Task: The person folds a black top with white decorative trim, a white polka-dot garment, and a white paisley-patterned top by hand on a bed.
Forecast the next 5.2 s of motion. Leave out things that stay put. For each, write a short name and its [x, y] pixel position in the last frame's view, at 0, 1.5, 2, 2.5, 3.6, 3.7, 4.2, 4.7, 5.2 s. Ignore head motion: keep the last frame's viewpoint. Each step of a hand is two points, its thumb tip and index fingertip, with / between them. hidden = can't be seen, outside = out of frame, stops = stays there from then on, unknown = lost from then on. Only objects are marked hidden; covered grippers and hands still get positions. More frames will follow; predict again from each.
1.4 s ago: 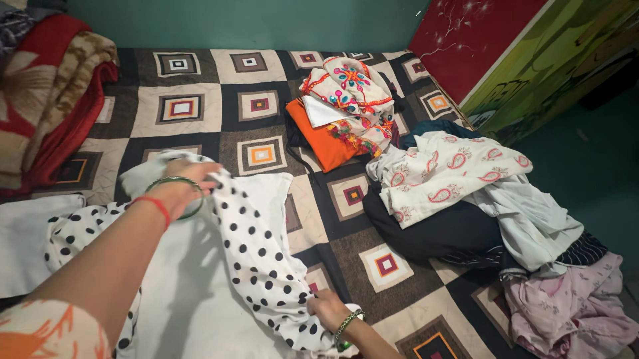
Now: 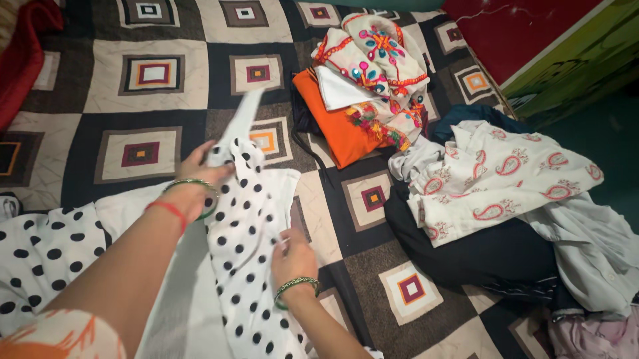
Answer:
white polka-dot garment: [205, 284] [165, 325] [179, 347] [192, 319] [198, 354] [198, 358] [220, 340] [227, 337] [225, 348]
left hand: [235, 167]/[217, 143] outside outside outside outside outside outside outside outside
right hand: [270, 252]/[277, 242] outside/[218, 349] [103, 358]/[135, 333] [166, 351]/[169, 343] [290, 293]/[280, 274] [295, 285]/[289, 265] [279, 301]/[318, 273] [370, 279]/[368, 270] [338, 252]/[364, 231]

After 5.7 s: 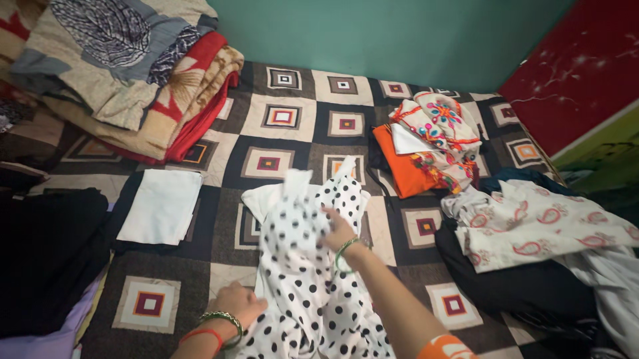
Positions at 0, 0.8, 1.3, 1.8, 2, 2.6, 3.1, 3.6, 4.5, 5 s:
white polka-dot garment: [305, 279] [299, 261] [302, 243] [311, 251] [298, 248] [307, 272] [305, 277] [301, 287] [304, 298] [287, 294]
left hand: [264, 307]/[254, 306] [251, 199]/[249, 195] [252, 184]/[234, 174] [300, 200]/[295, 191] [344, 232]/[338, 226] [367, 316]/[345, 292] [360, 326]/[351, 291] [340, 340]/[335, 291] [345, 294]/[346, 288] [320, 304]/[304, 303]
right hand: [318, 243]/[323, 210] [281, 201]/[288, 195] [341, 197]/[365, 182] [348, 205]/[362, 209] [346, 235]/[355, 239] [362, 315]/[365, 301] [350, 312]/[374, 284] [346, 321]/[376, 285] [358, 348]/[365, 315] outside

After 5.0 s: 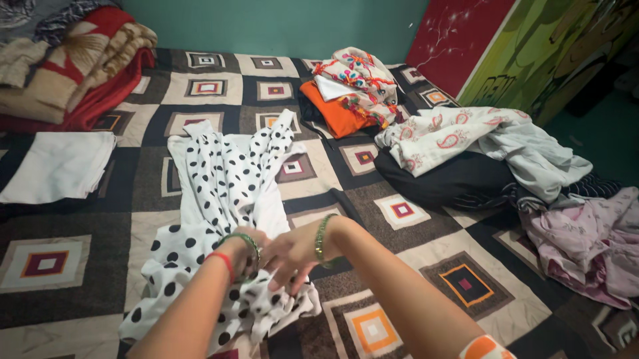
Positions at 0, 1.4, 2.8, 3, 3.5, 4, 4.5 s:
white polka-dot garment: [230, 219] [235, 202] [225, 205] [224, 205] [241, 207] stops
left hand: [274, 244]/[258, 251] [269, 231]/[257, 242] [194, 255]/[174, 256] [208, 244]/[189, 239] [233, 255]/[229, 244] [265, 271]/[263, 263] [272, 276]/[270, 272]
right hand: [277, 283]/[261, 268] [270, 152]/[267, 124] [174, 224]/[195, 226] [181, 209]/[213, 218] [231, 229]/[241, 231] [203, 186]/[191, 172] [204, 169]/[203, 157]

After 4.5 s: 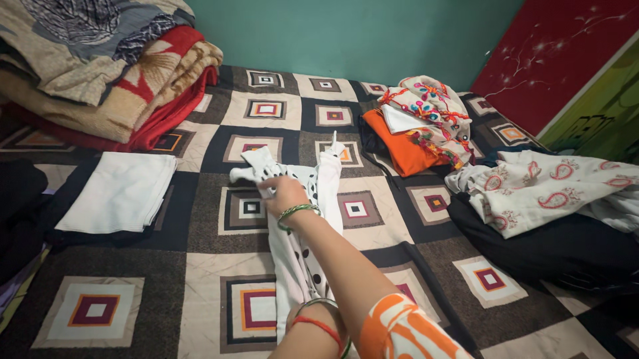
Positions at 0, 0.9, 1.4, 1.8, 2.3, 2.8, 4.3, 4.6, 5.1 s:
white polka-dot garment: [302, 257] [302, 242] [298, 237] [296, 240] [309, 238] [309, 241] [305, 354] [304, 321] [300, 260]
left hand: [330, 349]/[325, 339] [277, 214]/[271, 187] [294, 192]/[293, 172] [292, 198]/[294, 176] [295, 202]/[280, 153] [293, 195]/[260, 145] [284, 308]/[280, 237] [240, 250]/[262, 179] [223, 307]/[219, 273]
right hand: [263, 208]/[262, 194] [301, 210]/[295, 189] [294, 209]/[297, 190] [303, 201]/[301, 189] [331, 178]/[346, 169] [319, 186]/[341, 166] [312, 346]/[339, 251] [365, 249]/[373, 207] [365, 309]/[373, 285]

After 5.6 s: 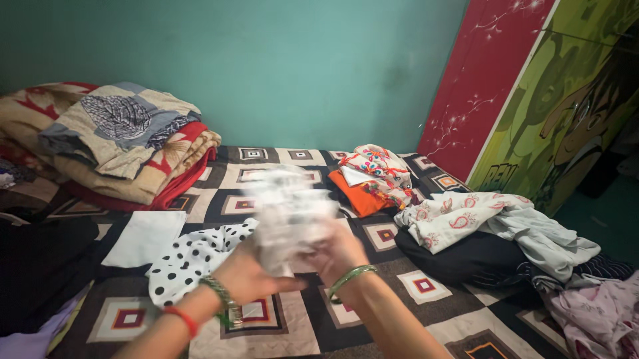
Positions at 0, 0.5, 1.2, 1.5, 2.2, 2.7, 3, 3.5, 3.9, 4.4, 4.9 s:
white polka-dot garment: [265, 234] [225, 236] [205, 260] [239, 198] [272, 292] [273, 326] [279, 318] [276, 318] [276, 316] [278, 310] [278, 322]
left hand: [286, 268]/[284, 223] [249, 177]/[251, 187] [152, 217]/[130, 200] [172, 145]/[166, 143] [172, 341]/[171, 332] [186, 327]/[171, 307] outside/[236, 333] outside/[230, 330] outside/[229, 325] outside/[230, 327] outside/[218, 326]
right hand: [325, 225]/[310, 214] [277, 283]/[279, 265] [328, 258]/[331, 233] [362, 173]/[360, 154] [383, 345]/[365, 334] outside/[308, 344] outside/[282, 329] outside/[285, 326] [292, 358]/[286, 345] outside/[300, 351] outside

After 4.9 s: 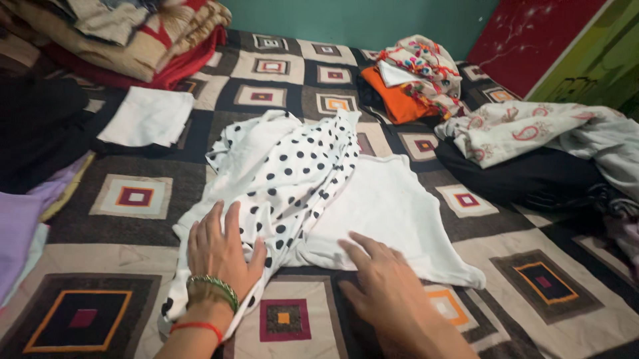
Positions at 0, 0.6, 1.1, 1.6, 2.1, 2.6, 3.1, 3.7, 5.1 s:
white polka-dot garment: [305, 204] [309, 219] [309, 229] [310, 231] [306, 215] [300, 197] [297, 208] [295, 220] [292, 225]
left hand: [259, 238]/[234, 201] [258, 286]/[269, 264] [225, 219]/[190, 197] [212, 206]/[186, 214] [223, 161]/[195, 137] [223, 89]/[222, 43] [231, 194]/[195, 176] [250, 255]/[244, 231] [234, 192]/[250, 195]
right hand: [353, 280]/[344, 247] [350, 300]/[344, 287] [424, 233]/[452, 232] [476, 227]/[478, 215] [376, 190]/[370, 156] [366, 175]/[378, 159] [346, 167]/[342, 184] [370, 110]/[348, 110] [312, 219]/[300, 209]

